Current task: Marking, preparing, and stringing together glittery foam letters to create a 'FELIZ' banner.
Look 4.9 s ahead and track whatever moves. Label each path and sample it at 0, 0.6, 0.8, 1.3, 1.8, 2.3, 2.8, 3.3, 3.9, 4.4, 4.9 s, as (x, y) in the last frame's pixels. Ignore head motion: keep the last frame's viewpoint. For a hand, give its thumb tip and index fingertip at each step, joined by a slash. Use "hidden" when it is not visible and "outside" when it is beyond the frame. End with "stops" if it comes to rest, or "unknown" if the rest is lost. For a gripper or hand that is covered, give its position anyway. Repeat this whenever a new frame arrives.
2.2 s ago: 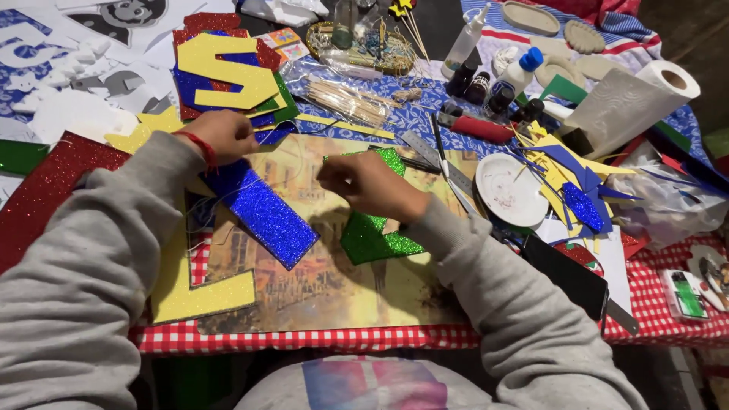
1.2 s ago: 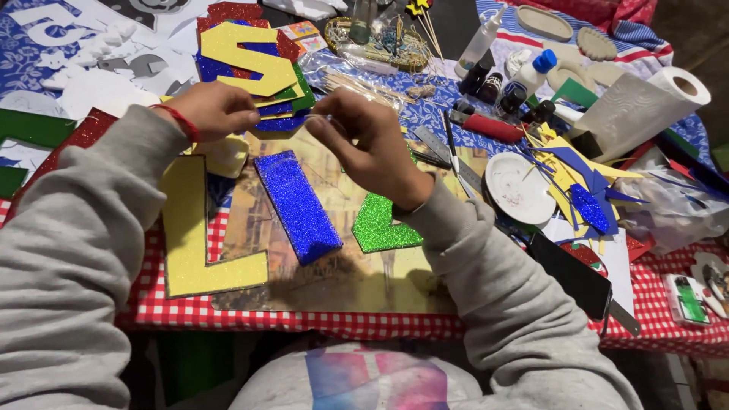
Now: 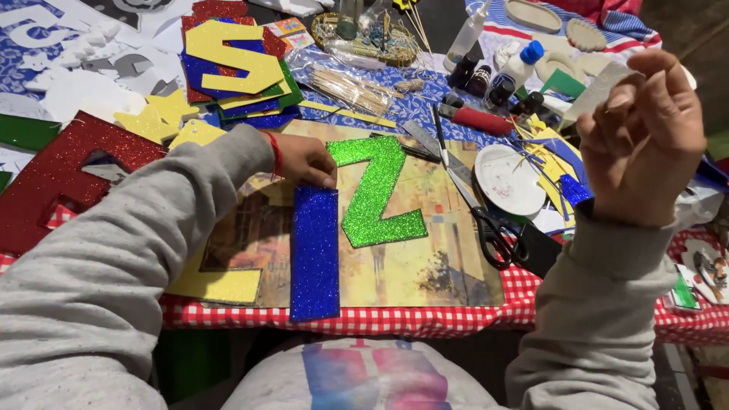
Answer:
blue glitter foam letter I: (316, 252) (306, 249) (303, 248) (301, 252) (303, 251) (289, 249) (294, 247) (301, 245) stops
needle with pale thread: (604, 102) (584, 131) (580, 138) (447, 182) (333, 188) (341, 199) (340, 197) (390, 159) (447, 157) (494, 143) (413, 150)
left hand: (329, 189)/(329, 190) (319, 201)/(322, 198) (316, 200)/(318, 196) (316, 204)/(313, 199) (319, 210)/(314, 201) (316, 213)/(316, 207) (316, 209)/(317, 201) (376, 177)/(403, 129) (365, 166)/(362, 173) (371, 123)/(367, 119) (392, 152)/(402, 135)
right hand: (668, 79)/(644, 80) (647, 104)/(621, 111) (640, 107)/(611, 116) (455, 194)/(450, 189) (333, 194)/(341, 200) (342, 198)/(350, 207) (346, 198)/(341, 195) (403, 162)/(389, 154) (466, 160)/(460, 156) (504, 147)/(494, 147) (426, 161)/(414, 169)

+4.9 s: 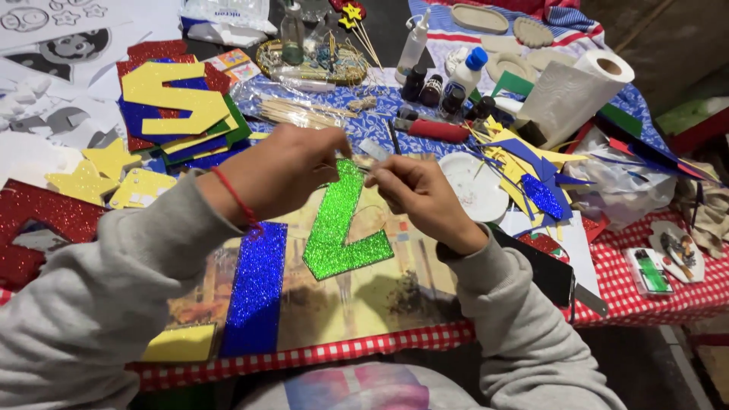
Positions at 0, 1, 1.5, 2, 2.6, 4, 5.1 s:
green glitter foam letter Z: (336, 216) (336, 216) (333, 213) (314, 118) (288, 159) (335, 181) (381, 221)
needle with pale thread: (362, 167) (389, 197) (543, 253) (466, 237) (335, 286) (332, 289) (328, 275)
left hand: (338, 174)/(346, 156) (320, 144)/(318, 139) (314, 189)/(303, 160) (236, 115)/(247, 118) (284, 246)/(273, 226) (313, 257)/(295, 232) (323, 259)/(307, 252)
right hand: (378, 176)/(369, 185) (391, 206)/(393, 197) (627, 260)/(644, 258) (501, 224)/(487, 210) (353, 303)/(344, 299) (342, 303)/(338, 302) (325, 283)/(328, 280)

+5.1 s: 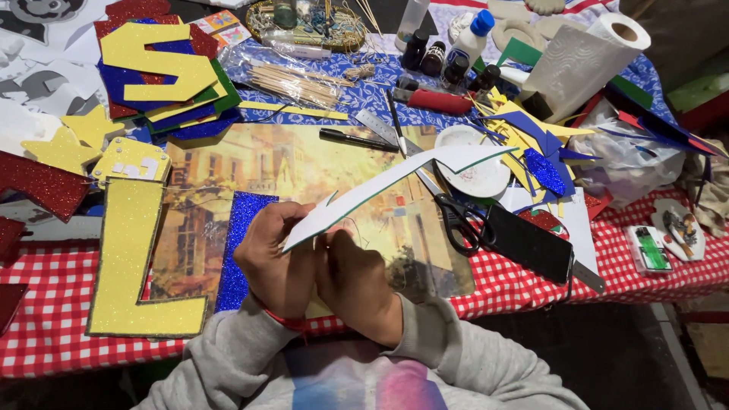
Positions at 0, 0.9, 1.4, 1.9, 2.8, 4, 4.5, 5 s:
green glitter foam letter Z: (382, 182) (345, 155) (382, 186) (408, 213) (402, 173) (371, 234) (368, 248) (355, 258)
needle with pale thread: (327, 237) (313, 247) (329, 249) (399, 165) (575, 161) (588, 172) (401, 191) (411, 179)
left hand: (322, 219)/(306, 211) (303, 216)/(290, 197) (328, 228)/(326, 208) (335, 242)/(344, 217) (339, 176)/(348, 158) (328, 201)/(350, 193) (351, 207)/(356, 200) (360, 202)/(361, 202)
right hand: (323, 245)/(327, 242) (362, 207)/(347, 217) (350, 220)/(348, 231) (417, 151)/(407, 163) (668, 125)/(648, 137) (606, 150)/(603, 169) (397, 198)/(400, 198) (420, 183)/(416, 176)

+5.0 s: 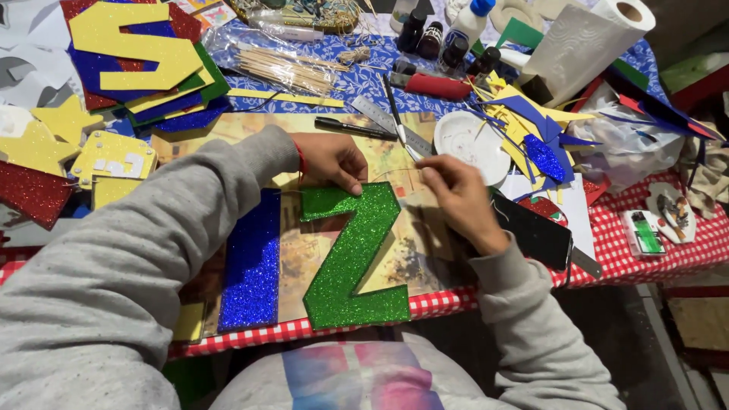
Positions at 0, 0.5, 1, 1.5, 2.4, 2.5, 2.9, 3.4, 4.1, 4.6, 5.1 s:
green glitter foam letter Z: (354, 253) (351, 250) (351, 249) (351, 248) (343, 262) (342, 261) (341, 261) (342, 260) (357, 261) (347, 263) (338, 263)
needle with pale thread: (410, 170) (396, 182) (391, 187) (388, 185) (382, 183) (384, 184) (379, 189) (380, 189) (393, 201) (381, 195) (376, 189)
left hand: (357, 195)/(358, 194) (355, 189)/(357, 189) (353, 189)/(354, 189) (352, 187)/(354, 189) (368, 195)/(364, 194) (367, 194)/(364, 193) (367, 193)/(362, 191) (368, 191)/(363, 189) (377, 193)/(376, 192) (374, 195)/(372, 190) (367, 191)/(366, 184)
right hand: (420, 174)/(416, 166) (403, 179)/(395, 193) (375, 187)/(363, 194) (371, 196)/(366, 201) (391, 191)/(374, 187) (392, 190)/(376, 183) (388, 187)/(382, 190) (390, 186)/(381, 190) (386, 205)/(369, 192) (389, 185)/(379, 170) (382, 195)/(386, 193)

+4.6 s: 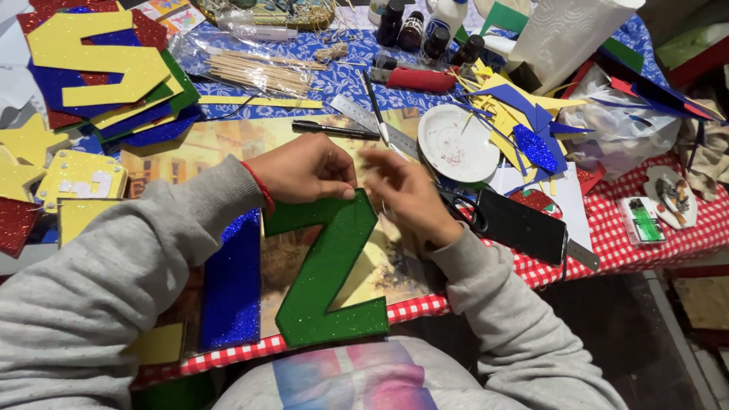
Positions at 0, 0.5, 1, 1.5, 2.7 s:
green glitter foam letter Z: (326, 268) (318, 268) (304, 266) stops
needle with pale thread: (358, 196) (347, 193) (484, 185) (635, 177) (382, 192)
left hand: (349, 196)/(348, 191) (343, 192)/(343, 185) (331, 195)/(335, 193) (335, 196)/(337, 190) (292, 225)/(295, 195)
right hand: (365, 185)/(354, 170) (354, 198)/(357, 196) (652, 148)/(637, 136) (711, 139)/(721, 141) (377, 194)/(380, 193)

